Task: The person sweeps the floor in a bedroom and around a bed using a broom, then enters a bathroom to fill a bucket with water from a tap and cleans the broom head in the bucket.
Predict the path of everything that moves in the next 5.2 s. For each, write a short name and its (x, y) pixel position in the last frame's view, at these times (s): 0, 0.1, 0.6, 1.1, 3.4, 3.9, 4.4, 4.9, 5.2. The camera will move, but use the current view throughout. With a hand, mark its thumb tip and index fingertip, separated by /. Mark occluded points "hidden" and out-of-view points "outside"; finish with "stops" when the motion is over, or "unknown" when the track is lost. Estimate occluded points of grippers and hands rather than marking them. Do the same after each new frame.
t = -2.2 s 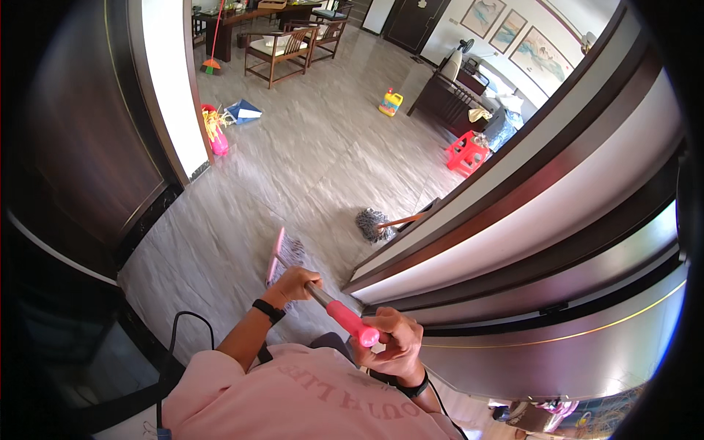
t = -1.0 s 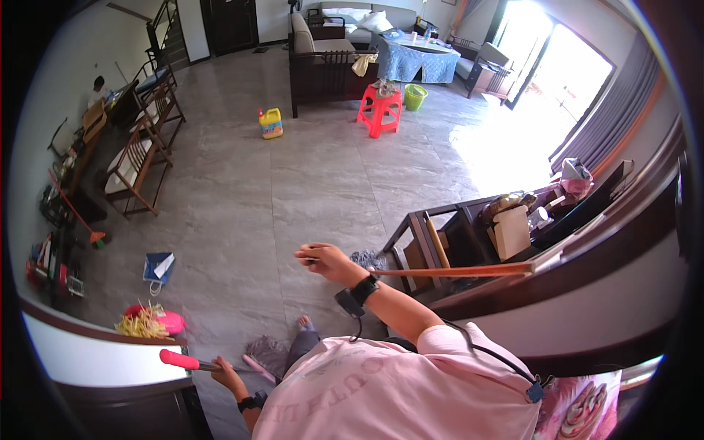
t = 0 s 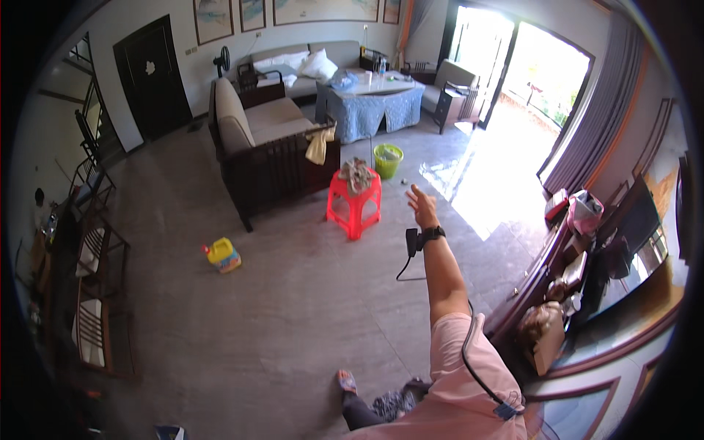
string mop with pink grip: (394, 405) (387, 397) outside outside hidden hidden hidden hidden hidden
left hand: (270, 434)/outside (268, 417)/(269, 425) (268, 419)/(268, 427) outside unknown
right hand: (408, 192)/(407, 194) (393, 172)/(396, 171) (264, 363)/(259, 361) unknown

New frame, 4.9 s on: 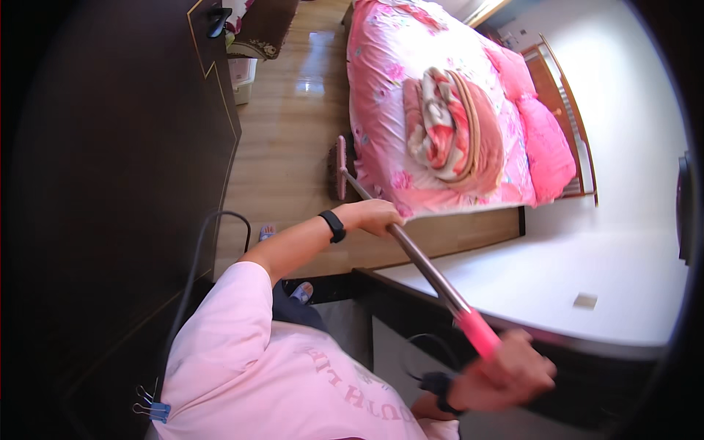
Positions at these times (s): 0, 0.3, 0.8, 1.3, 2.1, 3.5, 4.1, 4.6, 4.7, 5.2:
string mop with pink grip: (394, 228) (339, 139) (283, 103) (264, 233) (257, 425) (376, 292) (387, 339) (339, 416) (339, 424) outside
left hand: (389, 234)/(389, 228) (339, 165)/(338, 162) (300, 121)/(294, 122) (287, 214)/(279, 217) (267, 380)/(264, 386) (362, 281)/(358, 276) (377, 322)/(379, 315) (336, 384)/(334, 380) (337, 392)/(335, 388) (371, 420)/(371, 417)
right hand: (544, 374)/(512, 387) (408, 127)/(397, 147) (271, 84)/(279, 103) (265, 323)/(283, 328) outside (500, 337)/(485, 353) (442, 407)/(447, 408) outside outside outside

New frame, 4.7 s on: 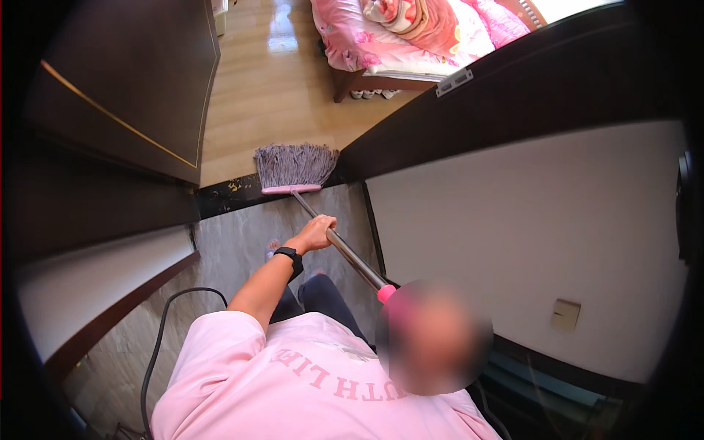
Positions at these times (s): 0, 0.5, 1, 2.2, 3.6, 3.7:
string mop with pink grip: (333, 236) (412, 319) (394, 381) (441, 402) (510, 335) (512, 332)
left hand: (335, 234)/(331, 229) (394, 299)/(393, 294) (385, 354)/(383, 348) (413, 380)/(414, 376) (499, 341)/(497, 344) (502, 337)/(500, 340)
right hand: (399, 322)/(407, 322) (451, 400)/(453, 401) outside (485, 436)/(476, 439) (522, 366)/(516, 361) (524, 362)/(518, 358)

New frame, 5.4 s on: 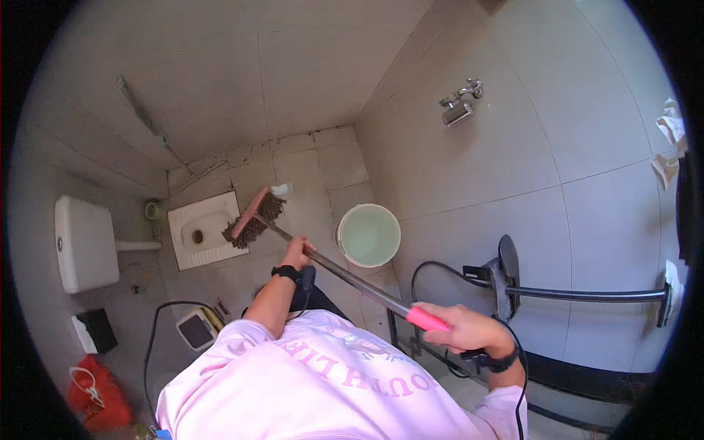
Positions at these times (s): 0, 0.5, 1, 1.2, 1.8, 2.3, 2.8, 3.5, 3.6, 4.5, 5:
string mop with pink grip: (326, 263) (406, 233) (397, 197) (397, 195) (405, 198) (402, 209) (379, 224) (359, 242) (362, 249) (371, 253) (361, 269)
chrome tap lever: (474, 86) (474, 86) (474, 86) (474, 86) (485, 98) stops
left hand: (301, 234)/(305, 238) (399, 231)/(401, 239) (446, 109)/(442, 104) (486, 100)/(473, 85) (484, 113)/(486, 106) (426, 147)/(430, 138) (369, 245)/(371, 240) (354, 254)/(356, 250) (355, 257)/(357, 253) (360, 285)/(362, 278) (346, 278)/(349, 272)
right hand: (428, 339)/(418, 312) (521, 358)/(521, 329) (430, 284)/(441, 276) (422, 274)/(432, 273) (430, 277)/(434, 283) (410, 290)/(424, 289) (391, 295)/(412, 281) (375, 334)/(395, 316) (377, 340)/(398, 324) (347, 423)/(386, 407) (357, 403)/(389, 385)

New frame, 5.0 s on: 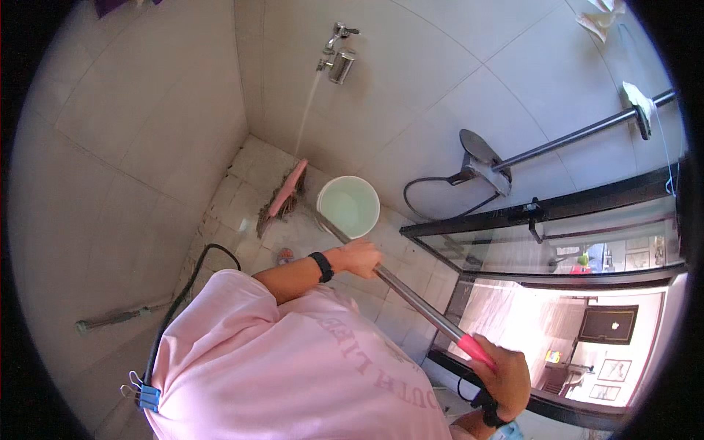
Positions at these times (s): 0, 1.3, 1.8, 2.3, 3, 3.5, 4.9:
string mop with pink grip: (380, 271) (361, 261) (365, 237) (349, 229) (329, 252) (331, 281) (339, 285)
left hand: (371, 275)/(368, 268) (352, 263)/(350, 259) (362, 246)/(360, 241) (346, 239)/(346, 233) (322, 241)/(320, 245) (324, 250)/(318, 257) (319, 253)/(315, 258)
right hand: (471, 367)/(479, 339) (441, 339)/(444, 309) (452, 318)/(455, 287) (432, 289)/(430, 261) (397, 349)/(404, 333) (380, 404)/(387, 396) (406, 392)/(409, 392)

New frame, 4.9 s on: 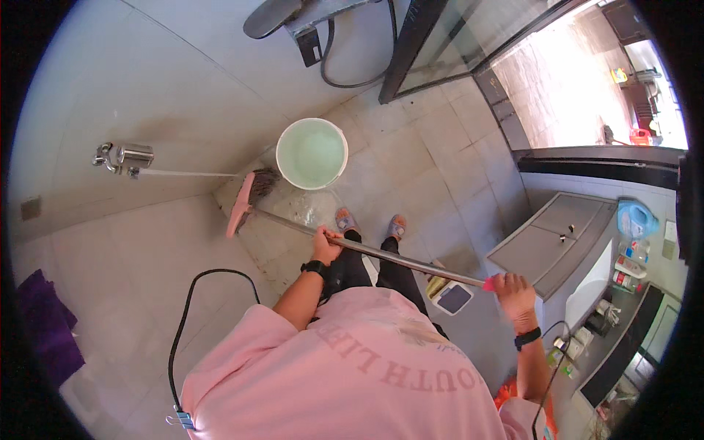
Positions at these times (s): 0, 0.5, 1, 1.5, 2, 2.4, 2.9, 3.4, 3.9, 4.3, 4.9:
string mop with pink grip: (352, 244) (356, 238) (340, 239) (347, 244) (349, 241) (347, 241) (344, 245) (351, 233) (343, 239) (341, 236) (346, 237)
left hand: (323, 225)/(324, 233) (323, 215)/(322, 226) (326, 228)/(325, 225) (319, 216)/(322, 222) (318, 217)/(322, 226) (319, 215)/(318, 221) (318, 218)/(319, 224) (311, 204)/(313, 215) stops
right hand: (499, 283)/(501, 283) (523, 269)/(525, 264) (453, 280)/(452, 265) (468, 295)/(467, 281) (477, 300)/(478, 289) (469, 306)/(477, 295) (454, 307)/(458, 303) (501, 286)/(503, 281) (474, 282)/(476, 281) (483, 286)/(484, 282) (495, 274)/(498, 274)

